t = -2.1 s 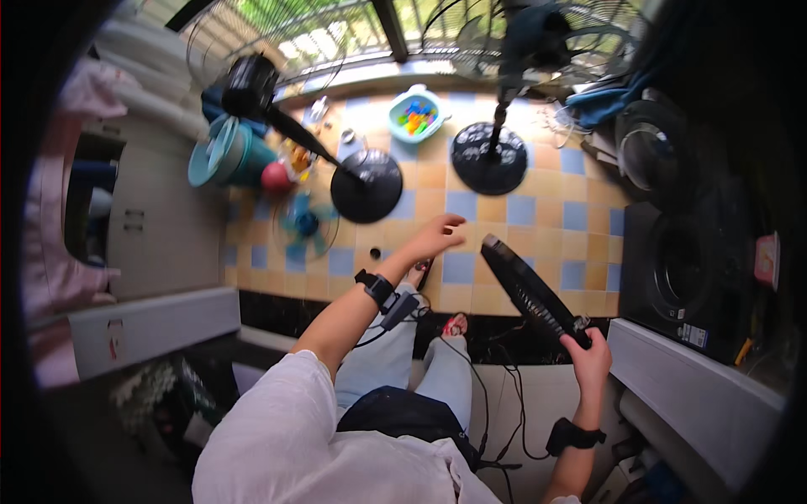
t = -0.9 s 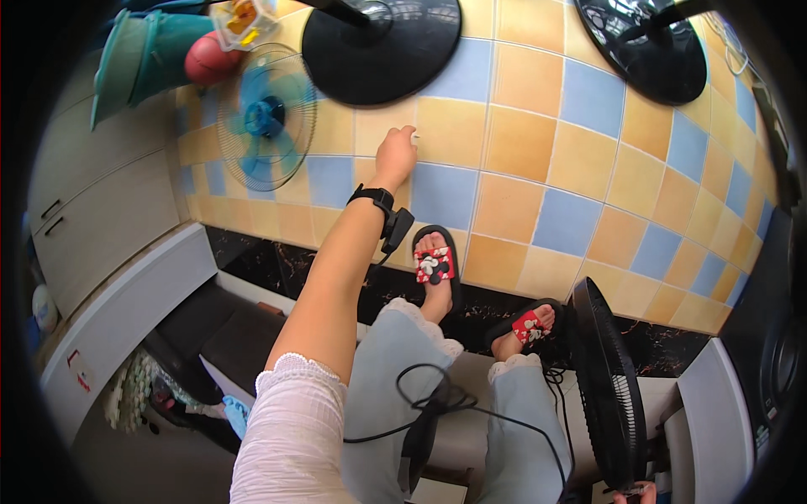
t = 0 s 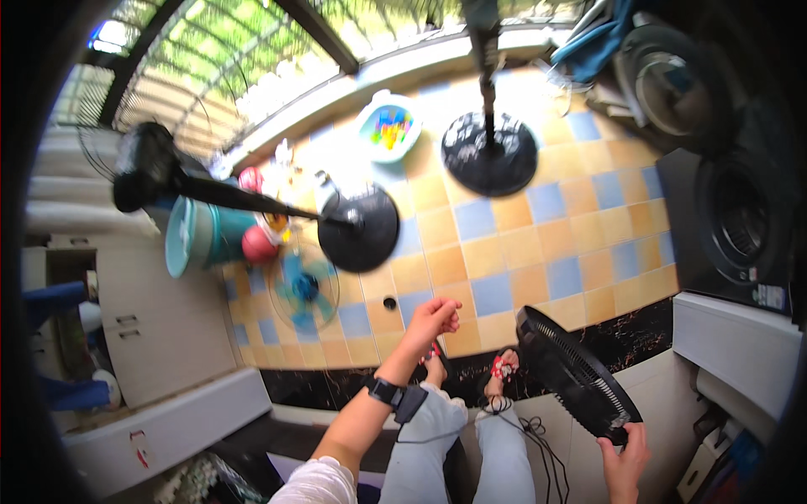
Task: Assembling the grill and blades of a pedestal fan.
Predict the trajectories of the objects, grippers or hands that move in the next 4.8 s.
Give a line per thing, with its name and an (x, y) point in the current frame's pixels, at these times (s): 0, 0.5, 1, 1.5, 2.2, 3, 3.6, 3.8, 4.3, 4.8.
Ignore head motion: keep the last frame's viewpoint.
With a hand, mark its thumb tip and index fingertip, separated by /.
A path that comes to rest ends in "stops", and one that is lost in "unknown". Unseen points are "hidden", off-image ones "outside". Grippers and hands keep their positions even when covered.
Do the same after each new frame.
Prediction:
black front fan grill: (576, 374) (703, 407) (636, 121) (569, 22) (535, 82) (534, 69) (567, 58) (573, 55) (589, 16) hidden
left hand: (452, 302)/(459, 306) (425, 172)/(427, 248) (492, 212)/(447, 147) (508, 91)/(459, 49) outside unknown
right hand: (604, 442)/(627, 428) (694, 463)/(726, 442) (709, 181)/(713, 116) (667, 141)/(669, 131) (554, 130)/(550, 129) (574, 142)/(571, 139) (585, 119)/(583, 114) (591, 117)/(588, 111) (627, 73)/(614, 47) unknown

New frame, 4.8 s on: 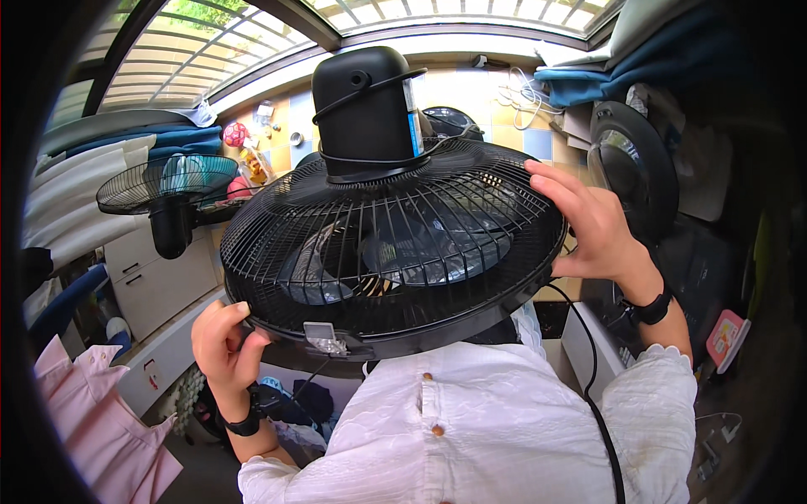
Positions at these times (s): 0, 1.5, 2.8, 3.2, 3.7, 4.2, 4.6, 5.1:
black front fan grill: (397, 296) (372, 285) (331, 312) (306, 308) (304, 305) (308, 299) (308, 292) (315, 301)
left hand: (276, 335)/(243, 305) (269, 284)/(239, 260) (300, 299)/(271, 239) (287, 307)/(258, 250) (285, 311)/(258, 251) (275, 317)/(259, 268) (274, 301)/(262, 264) (276, 319)/(261, 274)
right hand: (549, 245)/(538, 175) (553, 231)/(554, 164) (516, 320)/(522, 270) (441, 362)/(459, 333) (418, 377)/(461, 296) (445, 340)/(454, 286) (471, 315)/(450, 267) (481, 332)/(468, 267)

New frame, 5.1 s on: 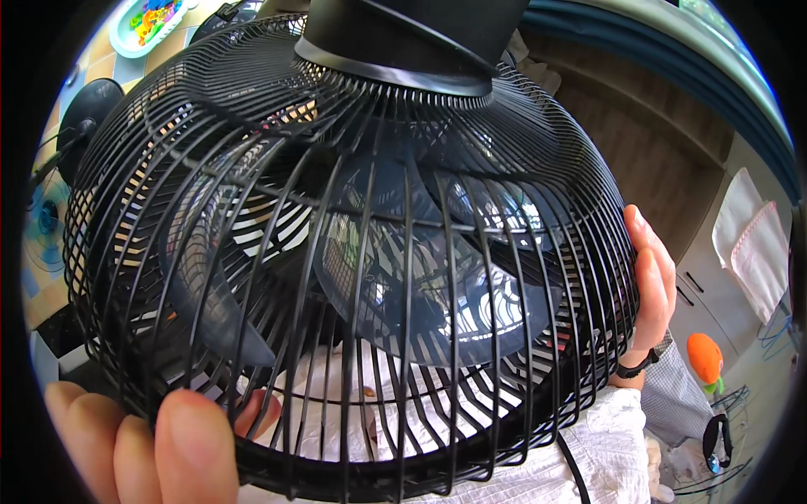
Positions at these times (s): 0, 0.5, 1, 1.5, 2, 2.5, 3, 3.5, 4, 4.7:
black front fan grill: (353, 368) (336, 372) (338, 381) (358, 371) (334, 384) (318, 381) (270, 385) (286, 303) (313, 272) (331, 251)
left hand: (205, 438)/(111, 377) (165, 365)/(74, 271) (132, 360)/(51, 268) (157, 352)/(51, 267) (165, 384)/(82, 329) (173, 424)/(100, 339) (116, 345)/(46, 242) (148, 99)/(184, 94) (172, 74)/(214, 71) unknown
right hand: (575, 282)/(633, 239) (574, 272)/(628, 227) (607, 306)/(633, 268) (569, 313)/(617, 311) (571, 327)/(628, 309) (595, 374)/(646, 269) (596, 366)/(643, 266) (584, 359)/(655, 261) (566, 331)/(651, 301) (580, 327)/(658, 293)

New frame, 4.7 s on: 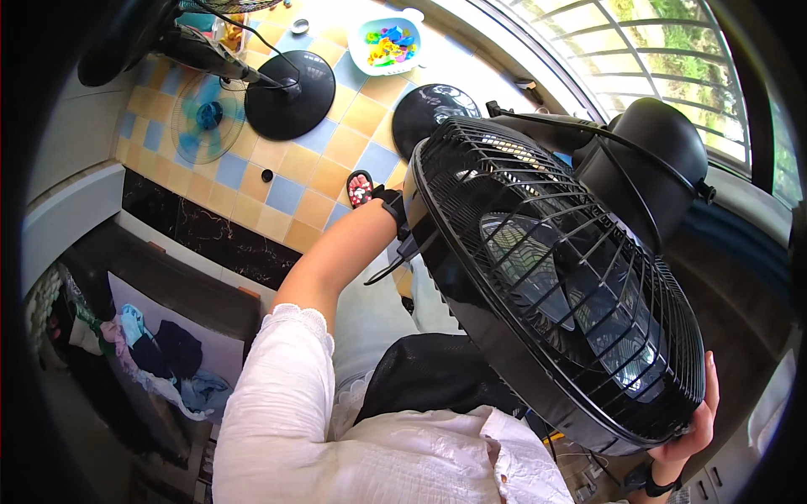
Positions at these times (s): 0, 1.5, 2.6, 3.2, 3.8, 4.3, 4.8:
black front fan grill: (511, 321) (528, 367) (522, 368) (602, 356) (636, 384) (628, 380) (625, 362)
black-handled screwdriver: hidden (698, 415) (702, 416) (712, 415) (693, 415) (680, 461) (689, 426)
right hand: (652, 426)/(708, 395) (656, 430)/(710, 378) (661, 458)/(694, 389) (667, 437)/(706, 369) (652, 419)/(682, 400) (643, 444)/(681, 427) (636, 460)/(694, 359)

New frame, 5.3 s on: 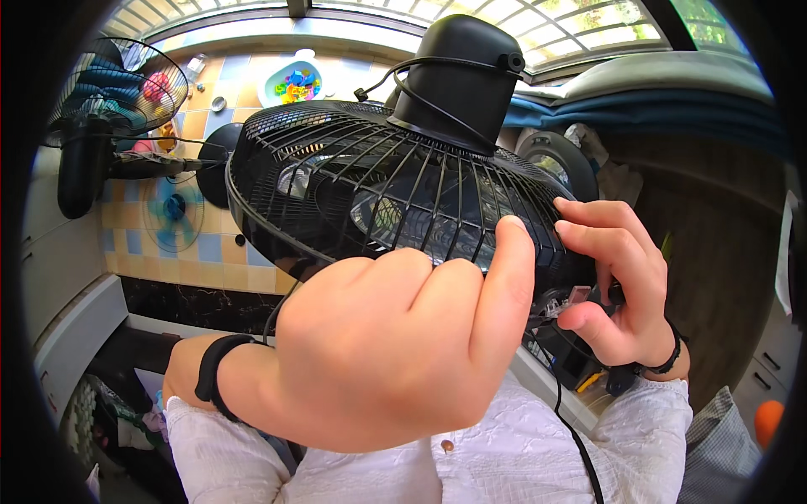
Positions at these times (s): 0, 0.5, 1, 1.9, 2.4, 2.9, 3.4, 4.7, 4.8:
black front fan grill: (385, 252) (373, 252) (415, 283) (489, 359) (489, 359) (489, 359) (431, 298) (404, 289) (403, 291)
black-handled screwdriver: (615, 294) hidden hidden hidden hidden (545, 413) (573, 363) (595, 354) (593, 360)
small metal screw: hidden hidden hidden hidden (504, 375) (530, 344) (558, 309) (572, 303) (570, 308)
left hand: (471, 334)/(502, 231) (450, 345)/(452, 272) (409, 352)/(396, 303) (621, 335)/(589, 259) (494, 314)/(556, 298) (520, 400)/(551, 339) (484, 320)/(568, 291) (498, 329)/(575, 300) (499, 331)/(574, 300)
right hand: (549, 324)/(568, 233) (526, 345)/(561, 224) (521, 331)/(561, 246) (545, 351)/(564, 359) (520, 366)/(533, 371) (518, 373)/(535, 380) (563, 311)/(581, 319) (574, 306)/(593, 316) (570, 309)/(592, 319)

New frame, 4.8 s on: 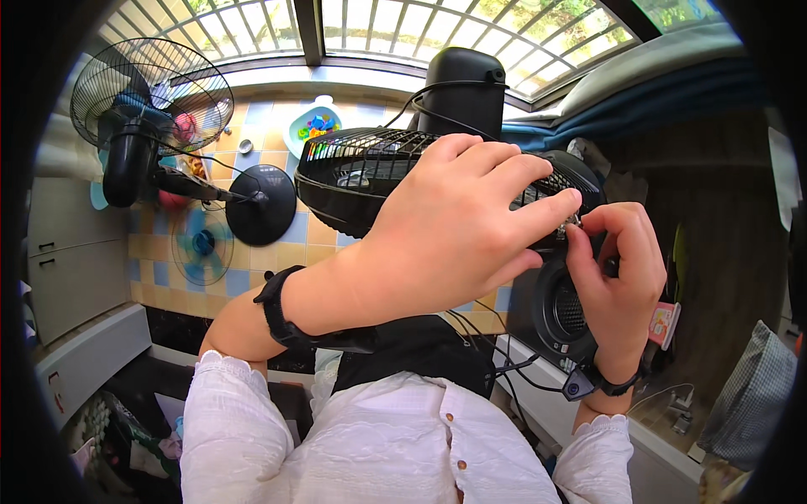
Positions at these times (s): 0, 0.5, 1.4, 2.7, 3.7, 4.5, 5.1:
black front fan grill: (435, 214) (435, 214) (459, 213) (477, 226) (460, 222) (455, 224) (440, 222)
black-handled screwdriver: (610, 266) (612, 260) (662, 315) (632, 298) (623, 273) (632, 257) (621, 281)
left hand: (521, 256)/(571, 200) (520, 254)/(572, 198) (557, 218)/(573, 208) (556, 218)/(571, 208) (573, 221)/(587, 216) (570, 221)/(576, 216) (566, 225)/(574, 220)
right hand: (577, 227)/(595, 222) (577, 227)/(594, 219) (719, 310)/(707, 267) (614, 299)/(645, 290) (614, 274)/(650, 260) (625, 270)/(656, 265) (617, 289)/(655, 255)

